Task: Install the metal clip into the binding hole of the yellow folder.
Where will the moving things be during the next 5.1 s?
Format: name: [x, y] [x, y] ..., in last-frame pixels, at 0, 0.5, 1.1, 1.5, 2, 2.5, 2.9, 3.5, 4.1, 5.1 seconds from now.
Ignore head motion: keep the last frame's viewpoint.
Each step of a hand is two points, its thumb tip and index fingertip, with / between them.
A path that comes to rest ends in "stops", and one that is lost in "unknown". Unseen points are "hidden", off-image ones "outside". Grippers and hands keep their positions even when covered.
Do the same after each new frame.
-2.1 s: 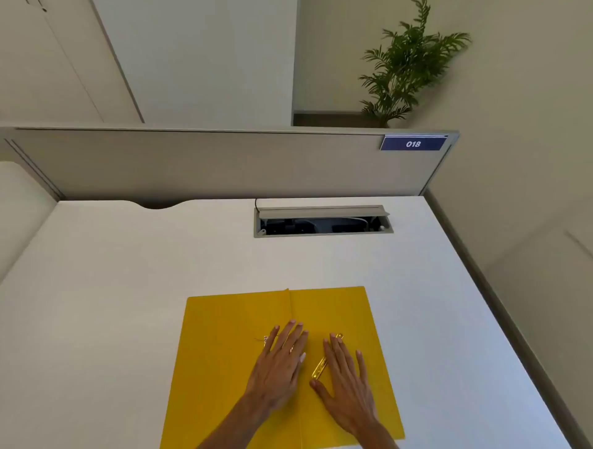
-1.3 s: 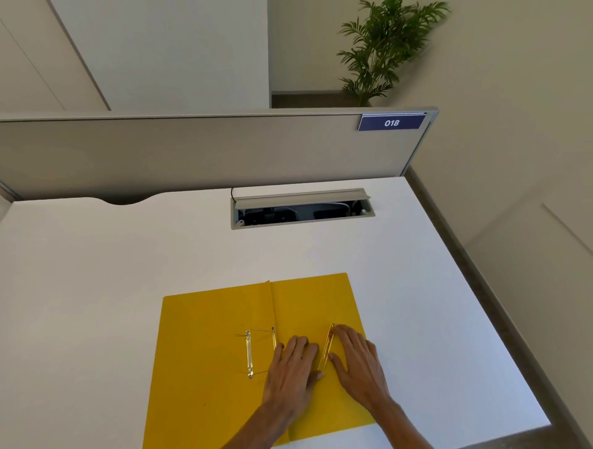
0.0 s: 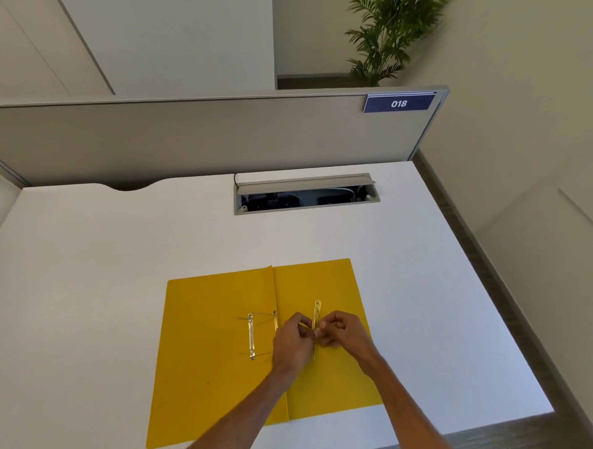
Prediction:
gold metal clip bar: [316, 328] [269, 337] [260, 341] [273, 342] [284, 333] [269, 340] [269, 340] [263, 340] stops
left hand: [315, 329]/[313, 327] [285, 335]/[278, 331] [253, 340]/[267, 324] [270, 350]/[273, 319] [285, 359]/[287, 334] [281, 354]/[287, 330] [281, 355]/[289, 332] [252, 329]/[252, 313] [271, 318]/[274, 313] [261, 339]/[266, 327]
right hand: [321, 324]/[322, 326] [280, 329]/[281, 332] [283, 336]/[282, 334] [285, 336]/[284, 339] [302, 326]/[298, 326] [288, 334]/[289, 330] [287, 332]/[288, 329] [281, 333]/[279, 328] [281, 329]/[278, 326] [281, 331]/[281, 331]

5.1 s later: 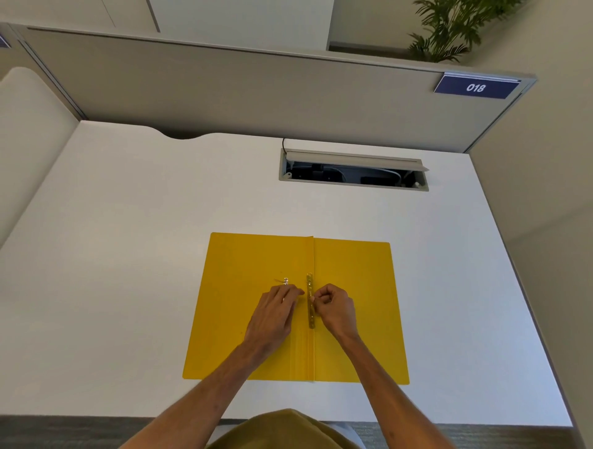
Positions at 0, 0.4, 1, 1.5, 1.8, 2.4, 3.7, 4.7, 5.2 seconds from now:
left hand: [296, 303]/[301, 292] [303, 308]/[311, 291] [307, 312]/[313, 293] [309, 313]/[312, 294] [311, 314]/[312, 295] stops
right hand: [315, 299]/[315, 299] [317, 300]/[318, 303] [312, 320]/[315, 315] [309, 328]/[308, 321] [312, 329]/[309, 328] [324, 344]/[317, 342] [315, 274]/[313, 273] [310, 265]/[312, 266] [313, 265]/[318, 267]

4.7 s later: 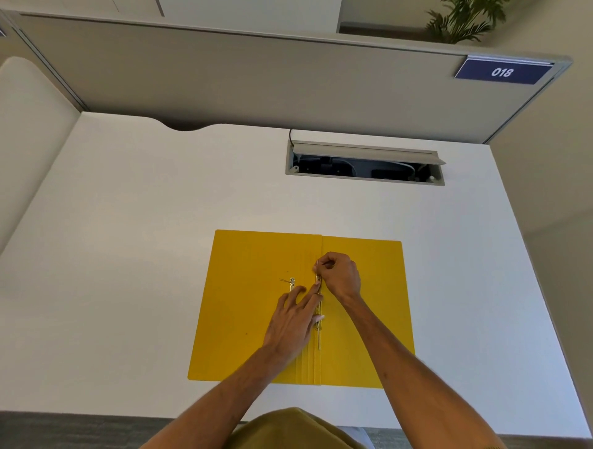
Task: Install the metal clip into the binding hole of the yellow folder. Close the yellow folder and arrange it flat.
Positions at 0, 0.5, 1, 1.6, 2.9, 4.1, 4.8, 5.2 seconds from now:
yellow folder: [307, 306] [307, 306] [307, 306] [307, 306] [307, 306] [308, 307] [348, 332] [375, 319]
left hand: [320, 316]/[320, 297] [321, 316]/[320, 297] [320, 315]/[320, 297] [320, 315]/[320, 297] [325, 334]/[319, 297] [210, 302]/[198, 297] [290, 276]/[306, 271] [357, 327]/[359, 296]
right hand: [317, 266]/[319, 266] [321, 265]/[326, 268] [316, 271]/[319, 271] [322, 271]/[327, 272] [322, 266]/[322, 268] [262, 342]/[266, 299] [317, 314]/[314, 305] [417, 314]/[415, 317]

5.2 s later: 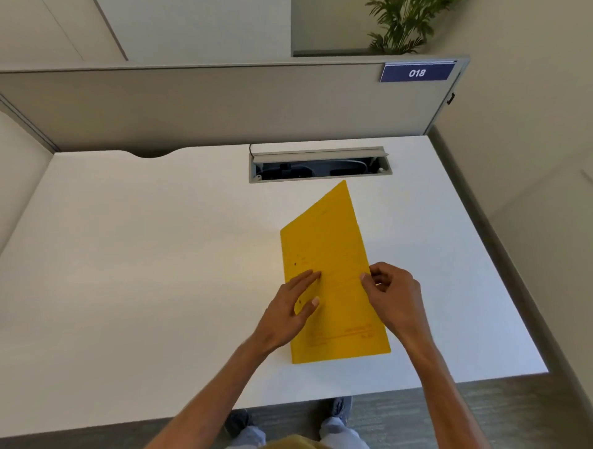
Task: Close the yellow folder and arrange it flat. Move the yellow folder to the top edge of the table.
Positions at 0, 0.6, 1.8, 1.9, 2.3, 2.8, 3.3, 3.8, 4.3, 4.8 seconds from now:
yellow folder: [332, 287] [336, 289] [336, 288] [337, 286] [309, 274] [240, 251] [204, 205] [203, 190] stops
left hand: [318, 297]/[318, 271] [319, 319]/[315, 288] [303, 290]/[290, 276] [305, 291]/[291, 276] [268, 285]/[261, 266] [191, 256]/[183, 250] [159, 210]/[150, 205] [165, 196]/[154, 186] [170, 198]/[159, 187] [179, 198]/[165, 188]
right hand: [363, 273]/[362, 277] [391, 308]/[393, 297] [347, 311]/[355, 288] [352, 306]/[361, 281] [353, 279]/[353, 274] [284, 248]/[282, 246] [241, 205]/[246, 198] [234, 189]/[242, 184] [233, 192]/[244, 187] [229, 194]/[243, 186]

